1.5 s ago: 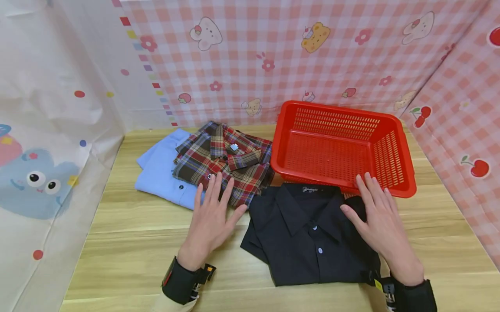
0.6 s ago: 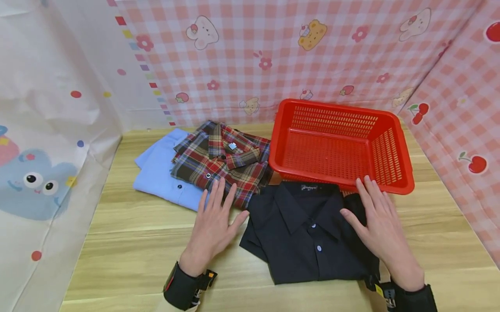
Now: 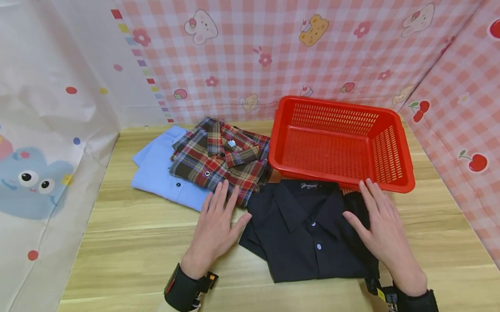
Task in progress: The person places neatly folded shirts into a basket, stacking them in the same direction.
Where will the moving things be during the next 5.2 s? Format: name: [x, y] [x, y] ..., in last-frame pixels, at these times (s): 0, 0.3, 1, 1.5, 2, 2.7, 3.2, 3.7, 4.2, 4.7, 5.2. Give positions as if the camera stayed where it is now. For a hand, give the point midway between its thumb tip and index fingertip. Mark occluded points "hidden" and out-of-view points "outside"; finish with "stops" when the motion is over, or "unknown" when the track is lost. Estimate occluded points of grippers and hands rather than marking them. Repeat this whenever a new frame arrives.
left hand: [243, 198] [244, 200] [244, 204] [245, 207] [246, 211] [247, 209] [244, 209] [248, 212] [263, 214] [269, 216] [270, 216]
right hand: [346, 197] [345, 198] [348, 201] [356, 202] [355, 202] [355, 202] [354, 203] [347, 205] [343, 204] [341, 203] [338, 205]

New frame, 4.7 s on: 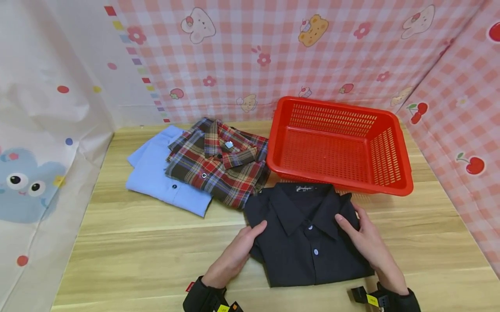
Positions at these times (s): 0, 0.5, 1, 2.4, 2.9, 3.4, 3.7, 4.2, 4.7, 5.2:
black folded shirt: [309, 234] [308, 234] [309, 236] [310, 238] [311, 241] [312, 245] [313, 242] [312, 239] [313, 234] [315, 230]
right hand: [339, 205] [336, 207] [338, 208] [341, 210] [343, 210] [345, 212] [348, 211] [349, 209] [352, 205] [354, 201]

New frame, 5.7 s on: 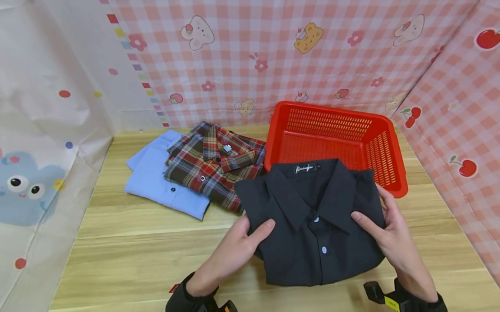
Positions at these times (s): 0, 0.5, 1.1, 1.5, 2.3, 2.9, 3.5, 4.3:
black folded shirt: [315, 224] [317, 216] [320, 206] [321, 200] [320, 188] [321, 184] [323, 178] [326, 167]
left hand: [273, 212] [275, 203] [279, 195] [280, 194] [275, 185] [275, 181] [278, 173] [280, 156]
right hand: [353, 197] [356, 191] [358, 183] [361, 179] [363, 169] [363, 167] [365, 162] [366, 154]

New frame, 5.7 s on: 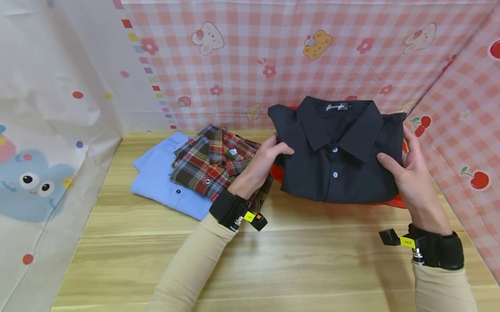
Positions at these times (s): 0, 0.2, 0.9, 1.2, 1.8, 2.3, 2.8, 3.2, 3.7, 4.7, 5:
black folded shirt: [337, 152] [337, 150] [340, 144] [342, 142] [343, 140] [339, 142] [337, 146] [333, 152] [330, 160] stops
left hand: [291, 141] [292, 141] [295, 136] [297, 133] [302, 130] [302, 132] [303, 134] [304, 137] [300, 138] [296, 140] [294, 144]
right hand: [379, 140] [380, 139] [382, 134] [383, 132] [383, 131] [377, 133] [372, 138] [368, 142] [360, 149] [376, 153] [381, 156]

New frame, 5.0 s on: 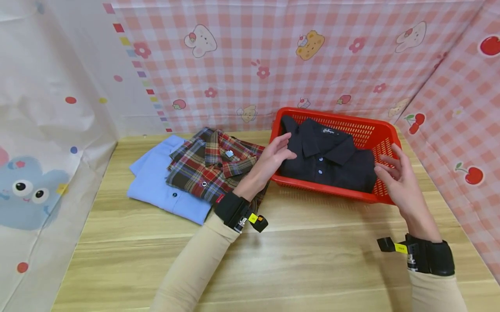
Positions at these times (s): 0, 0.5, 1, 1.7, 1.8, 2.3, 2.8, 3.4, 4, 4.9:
left hand: [289, 144] [284, 159] [274, 170] [259, 181] [257, 182] [250, 190] [241, 194] [239, 194] [227, 191] [208, 185]
right hand: [376, 154] [374, 159] [362, 164] [348, 180] [346, 182] [337, 193] [329, 198] [324, 200] [316, 200] [301, 202]

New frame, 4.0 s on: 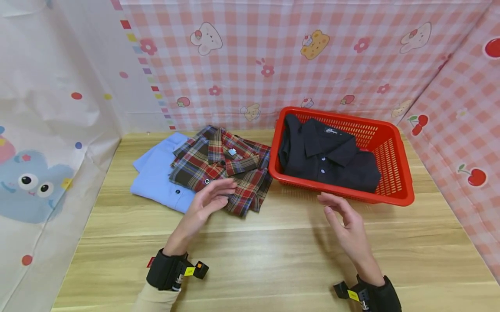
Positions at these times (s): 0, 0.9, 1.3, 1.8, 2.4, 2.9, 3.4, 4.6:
left hand: [230, 188] [211, 182] [201, 178] [192, 175] [180, 168] [174, 164] [173, 163] [171, 157]
right hand: [319, 199] [304, 201] [289, 205] [284, 202] [279, 200] [275, 198] [271, 197] [266, 189]

